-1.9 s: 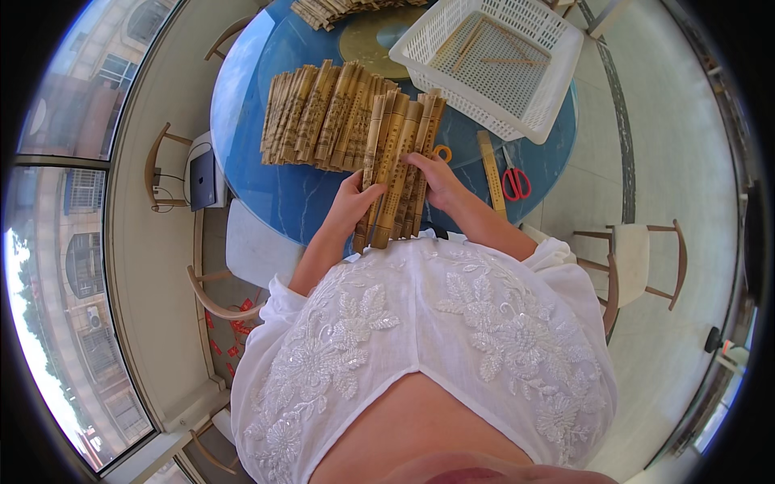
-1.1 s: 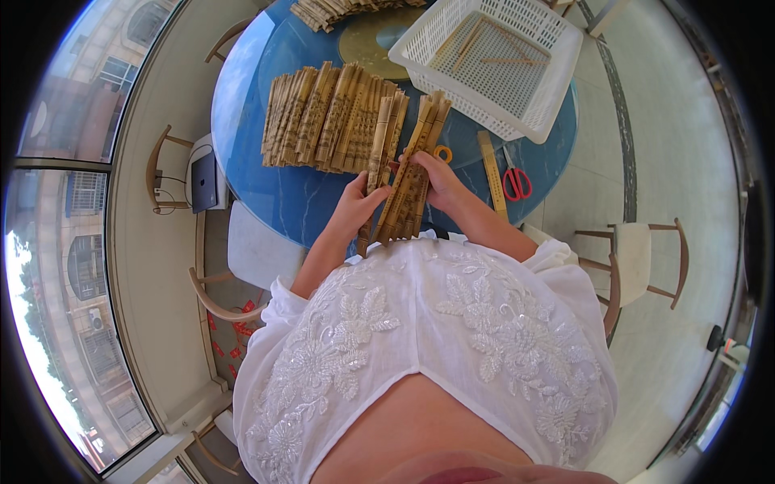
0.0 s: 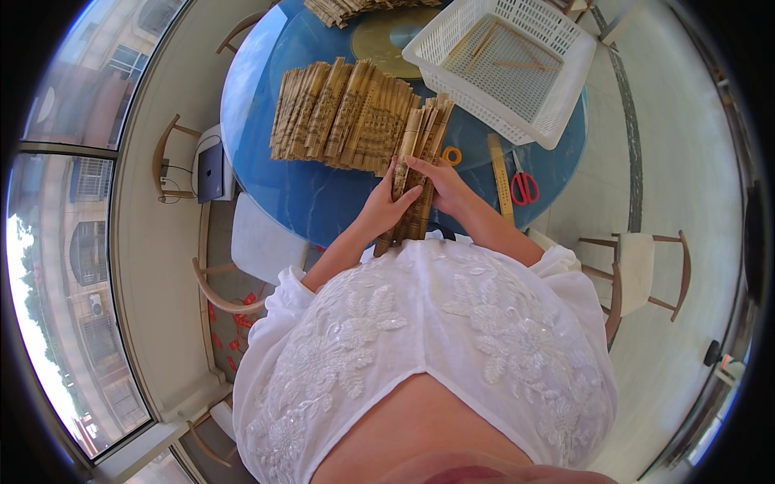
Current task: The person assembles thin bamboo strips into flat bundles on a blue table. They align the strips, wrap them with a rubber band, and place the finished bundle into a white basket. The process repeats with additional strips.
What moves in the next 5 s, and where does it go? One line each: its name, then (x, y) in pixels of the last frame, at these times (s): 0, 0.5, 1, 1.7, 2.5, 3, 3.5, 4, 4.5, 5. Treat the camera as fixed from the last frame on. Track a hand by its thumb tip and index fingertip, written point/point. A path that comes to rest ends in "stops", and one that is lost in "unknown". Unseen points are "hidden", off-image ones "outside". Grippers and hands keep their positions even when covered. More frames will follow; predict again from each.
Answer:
bundle of flat bamboo strips: (415, 173) (455, 160) (460, 169) (459, 168) (450, 169) (444, 169) (429, 161) (427, 165) (426, 162) (432, 159)
single flat bamboo strip: hidden hidden (340, 96) (366, 106) (377, 113) (359, 99) (393, 125) (414, 151) (416, 147) (423, 145)
left hand: (420, 189)/(401, 162) (348, 138)/(334, 128) (343, 129)/(330, 122) (345, 137)/(335, 128) (354, 135)/(342, 131) (343, 128)/(330, 124) (377, 162)/(379, 159) (392, 190)/(396, 184) (424, 204)/(401, 168) (431, 200)/(411, 160)
right hand: (411, 158)/(406, 154) (454, 142)/(452, 140) (461, 153)/(458, 151) (459, 152)/(454, 150) (448, 154)/(444, 151) (442, 153)/(439, 150) (422, 148)/(420, 145) (421, 157)/(417, 151) (417, 160)/(416, 151) (421, 150)/(416, 146)

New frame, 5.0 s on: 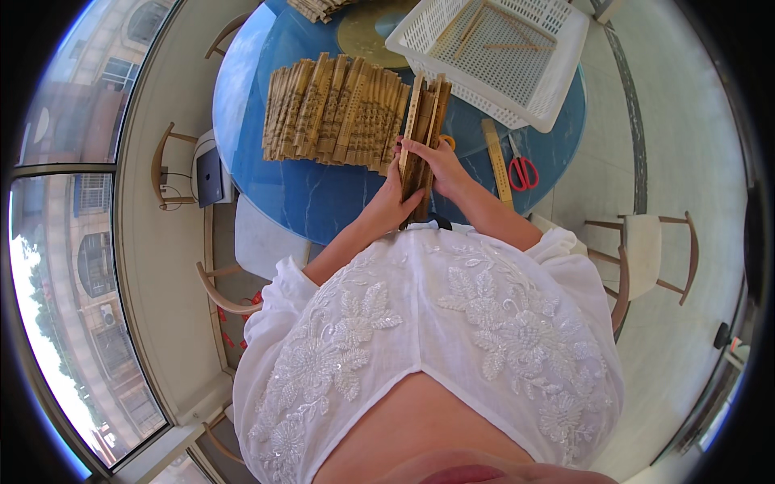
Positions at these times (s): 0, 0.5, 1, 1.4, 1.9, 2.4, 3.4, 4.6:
bundle of flat bamboo strips: (420, 150) (418, 147) (389, 164) (382, 167) (379, 140) (417, 185) (413, 191) (357, 183)
left hand: (422, 191)/(399, 152) (390, 148)/(381, 132) (388, 123)/(383, 120) (388, 129)/(376, 123) (385, 108)/(367, 105) (430, 191)/(417, 170) (429, 195)/(411, 168) (324, 151)/(332, 152)
right hand: (408, 142)/(404, 137) (410, 131)/(400, 133) (377, 156)/(372, 161) (376, 204)/(393, 179) (389, 186)/(404, 153) (405, 204)/(401, 177) (405, 208)/(399, 182) (398, 217)/(395, 209)

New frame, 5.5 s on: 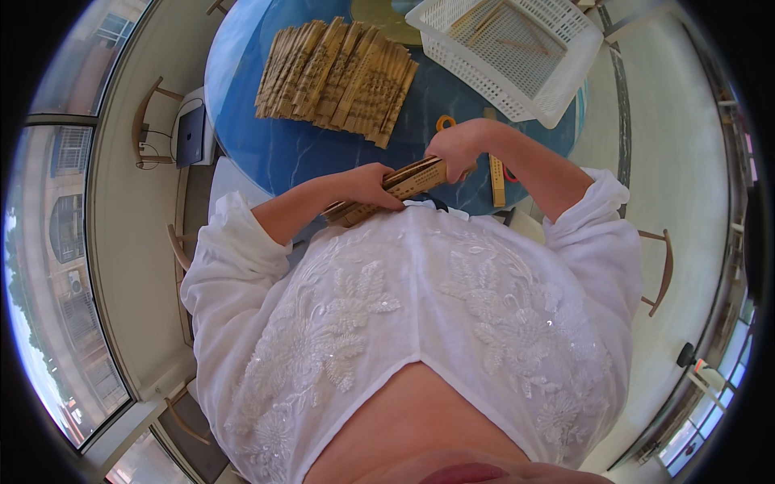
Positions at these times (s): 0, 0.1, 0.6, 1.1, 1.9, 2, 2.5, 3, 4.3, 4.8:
bundle of flat bamboo strips: (392, 189) (393, 187) (392, 174) (385, 166) (398, 160) (363, 130) (364, 125) (368, 131) (372, 116) (401, 127)
thin rubber band: hidden hidden hidden hidden hidden (424, 163) (375, 106) hidden (422, 111) (452, 140)
left hand: (402, 210)/(398, 192) (403, 209)/(399, 192) (391, 199)/(388, 182) (385, 190)/(384, 178) (393, 193)/(395, 177) (378, 161)/(378, 159) (379, 147)/(377, 147) (384, 147)/(385, 146) (398, 143)/(393, 128) (398, 156)/(394, 129)
right hand: (456, 181)/(443, 175) (457, 180)/(444, 174) (455, 92)/(443, 84) (439, 144)/(430, 105) (419, 158)/(427, 116) (411, 181)/(420, 147) (383, 105)/(383, 91) (374, 161)/(378, 152) (475, 106)/(450, 66) (436, 171)/(461, 60)

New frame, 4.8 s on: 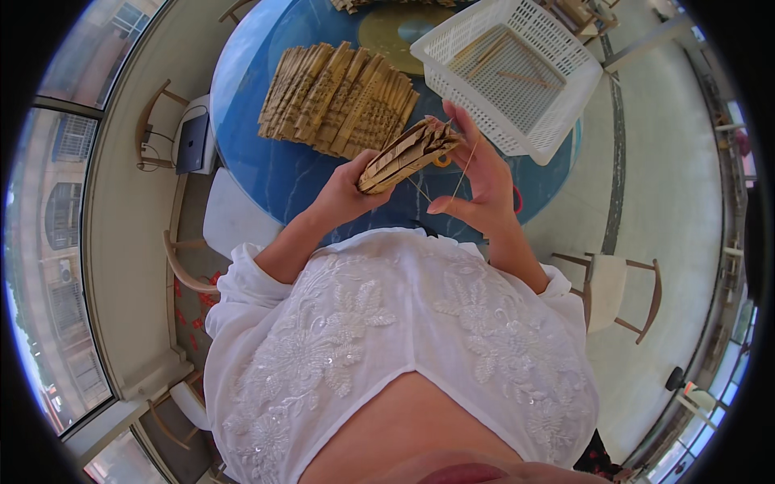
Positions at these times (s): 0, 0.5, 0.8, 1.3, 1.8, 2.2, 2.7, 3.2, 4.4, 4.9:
bundle of flat bamboo strips: (397, 162) (374, 177) (384, 182) (394, 198) (390, 205) (393, 201) (402, 203) (413, 208) (471, 196) (473, 180)
thin rubber band: (443, 184) (421, 185) hidden hidden hidden hidden hidden hidden hidden hidden
left hand: (392, 190)/(390, 164) (370, 188)/(378, 163) (386, 188)/(389, 174) (394, 208)/(391, 192) (390, 212)/(393, 193) (403, 216)/(412, 186) (423, 217)/(420, 187) (419, 215)/(428, 185) (375, 206)/(376, 198) (375, 207)/(376, 200)
right hand: (426, 213)/(457, 106) (408, 213)/(414, 143) (396, 208)/(395, 161) (399, 211)/(398, 180) (399, 220)/(405, 184) (431, 202)/(432, 194) (432, 201)/(433, 193) (446, 213)/(448, 206) (478, 231)/(490, 225) (478, 212)/(492, 205)

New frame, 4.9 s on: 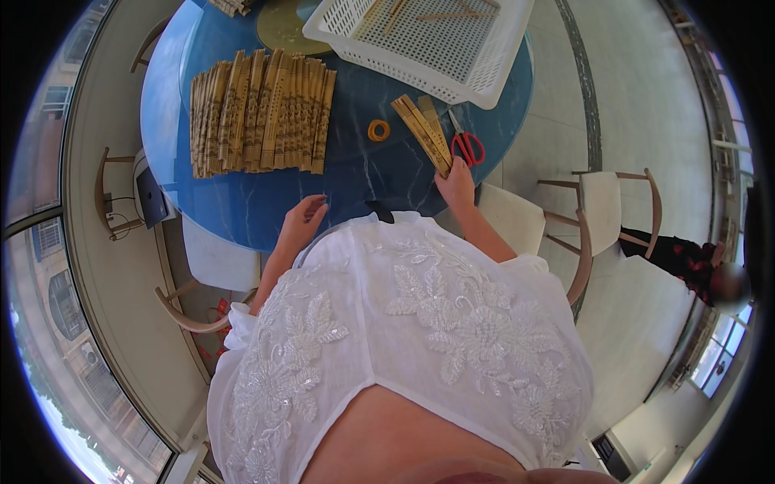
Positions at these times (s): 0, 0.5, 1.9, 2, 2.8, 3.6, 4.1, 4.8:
bundle of flat bamboo strips: (426, 138) (405, 116) (407, 30) (403, 34) (406, 62) stops
left hand: (324, 208)/(324, 199) (322, 207)/(322, 198) (316, 222)/(318, 217) (321, 226)/(323, 221) (342, 207)/(342, 203) (337, 206)/(337, 205) stops
right hand: (439, 172)/(451, 160) (424, 151)/(439, 135) (452, 60)/(452, 44) (443, 64)/(443, 49) (427, 79)/(429, 59) outside (437, 2)/outside outside

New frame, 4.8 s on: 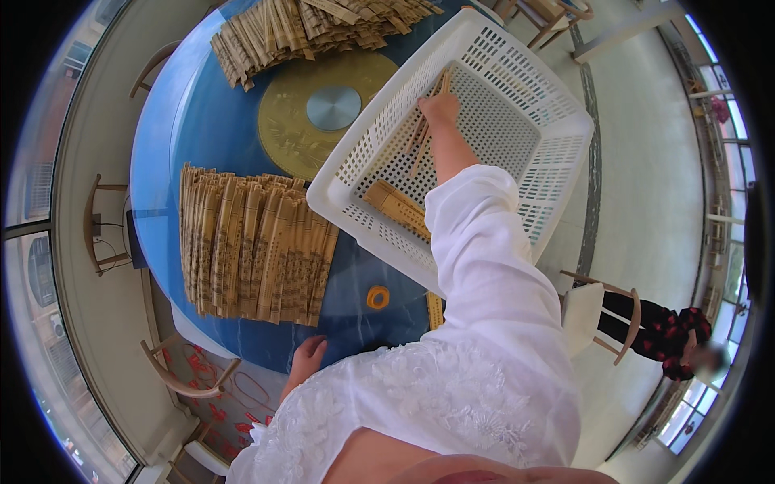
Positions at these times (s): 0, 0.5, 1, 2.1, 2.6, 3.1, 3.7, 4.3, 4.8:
bunch of thin wooden sticks: (429, 121) (456, 130) (364, 416) (375, 401) (411, 273) (399, 259) (407, 267) stops
left hand: (325, 344)/(324, 338) (321, 345)/(321, 338) (294, 321)/(308, 297) (336, 325)/(345, 314) (299, 359)/(308, 353) (308, 357)/(315, 350) (320, 354)/(327, 348) (319, 359)/(327, 354) (317, 362)/(325, 357)
right hand: (419, 98)/(441, 103) (446, 104)/(449, 112) (362, 348)/(362, 356) (377, 397)/(373, 391) (415, 275)/(424, 262) (409, 267)/(424, 248) (432, 326)/(447, 321) (446, 327)/(452, 330) (440, 334)/(452, 328)

